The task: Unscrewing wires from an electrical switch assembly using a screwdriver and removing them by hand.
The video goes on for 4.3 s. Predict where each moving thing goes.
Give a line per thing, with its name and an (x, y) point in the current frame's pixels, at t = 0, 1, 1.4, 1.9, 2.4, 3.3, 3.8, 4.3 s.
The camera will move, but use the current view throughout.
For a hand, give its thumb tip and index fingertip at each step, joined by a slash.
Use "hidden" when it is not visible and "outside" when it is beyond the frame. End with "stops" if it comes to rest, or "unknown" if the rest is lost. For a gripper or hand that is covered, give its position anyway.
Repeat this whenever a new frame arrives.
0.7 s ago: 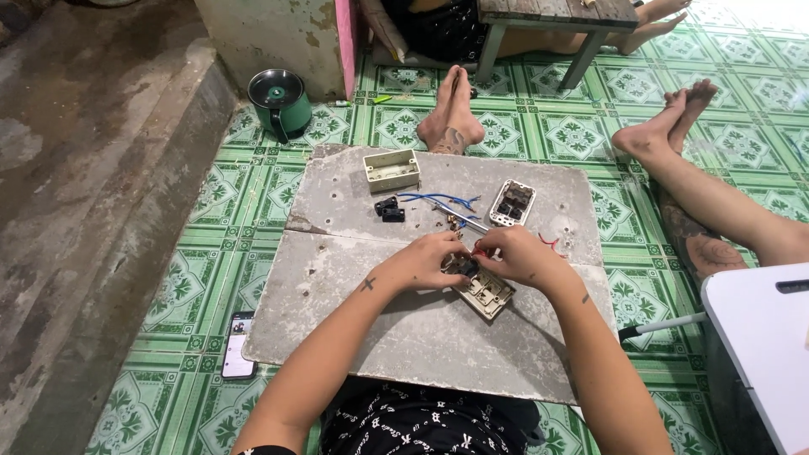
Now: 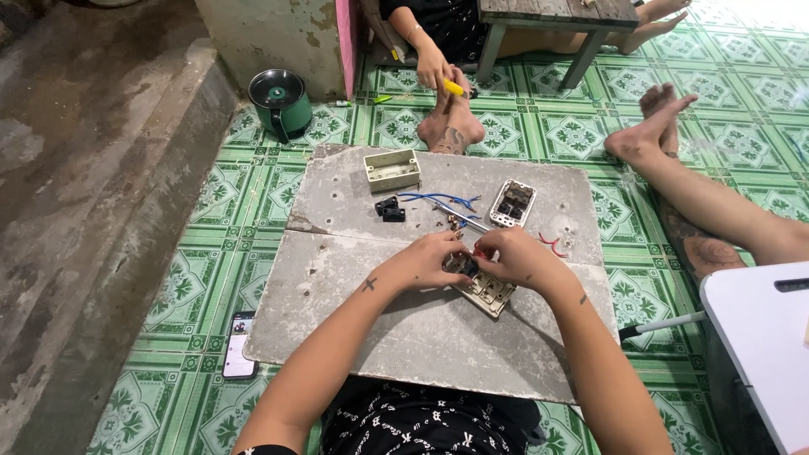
right hand: (475, 262)/(481, 259) (476, 260)/(476, 259) (482, 263)/(477, 260) (485, 251)/(486, 250) (491, 260)/(491, 259) (499, 267)/(492, 262) (493, 265)/(490, 260) (487, 266)/(486, 265)

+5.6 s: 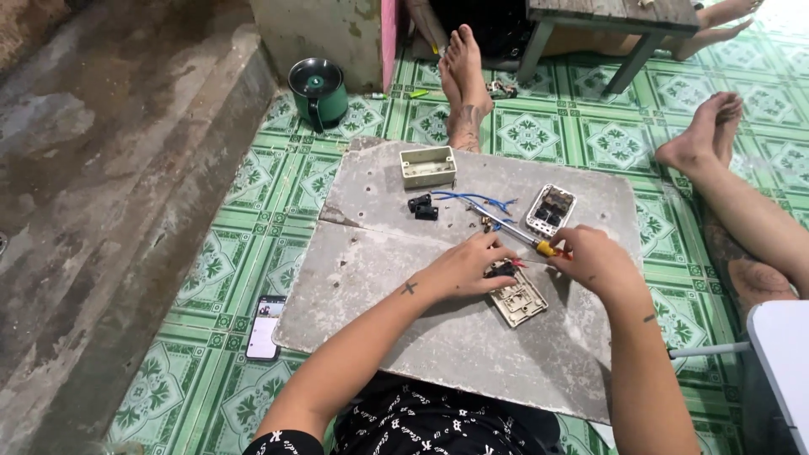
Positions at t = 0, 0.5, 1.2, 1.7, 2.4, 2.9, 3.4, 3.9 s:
beige switch plate with black module and red wire: (513, 293) (511, 296) (504, 294) (500, 289) (500, 289) (497, 289) (483, 238) (467, 217)
screwdriver with yellow and red handle: (528, 240) (532, 240) (538, 240) (542, 232) (556, 225) (564, 212) (571, 203) (556, 216)
left hand: (511, 284)/(512, 263) (512, 277)/(514, 265) (504, 271)/(507, 267) (480, 242)/(486, 237) (477, 231)/(479, 223) (497, 276)/(505, 265) (479, 224)/(475, 213) (459, 203)/(460, 194)
right hand: (552, 260)/(550, 247) (554, 258)/(554, 249) (568, 253)/(565, 265) (576, 246)/(565, 254) (581, 241)/(572, 243) (592, 235)/(580, 228) (595, 230)/(582, 226) (584, 236)/(571, 227)

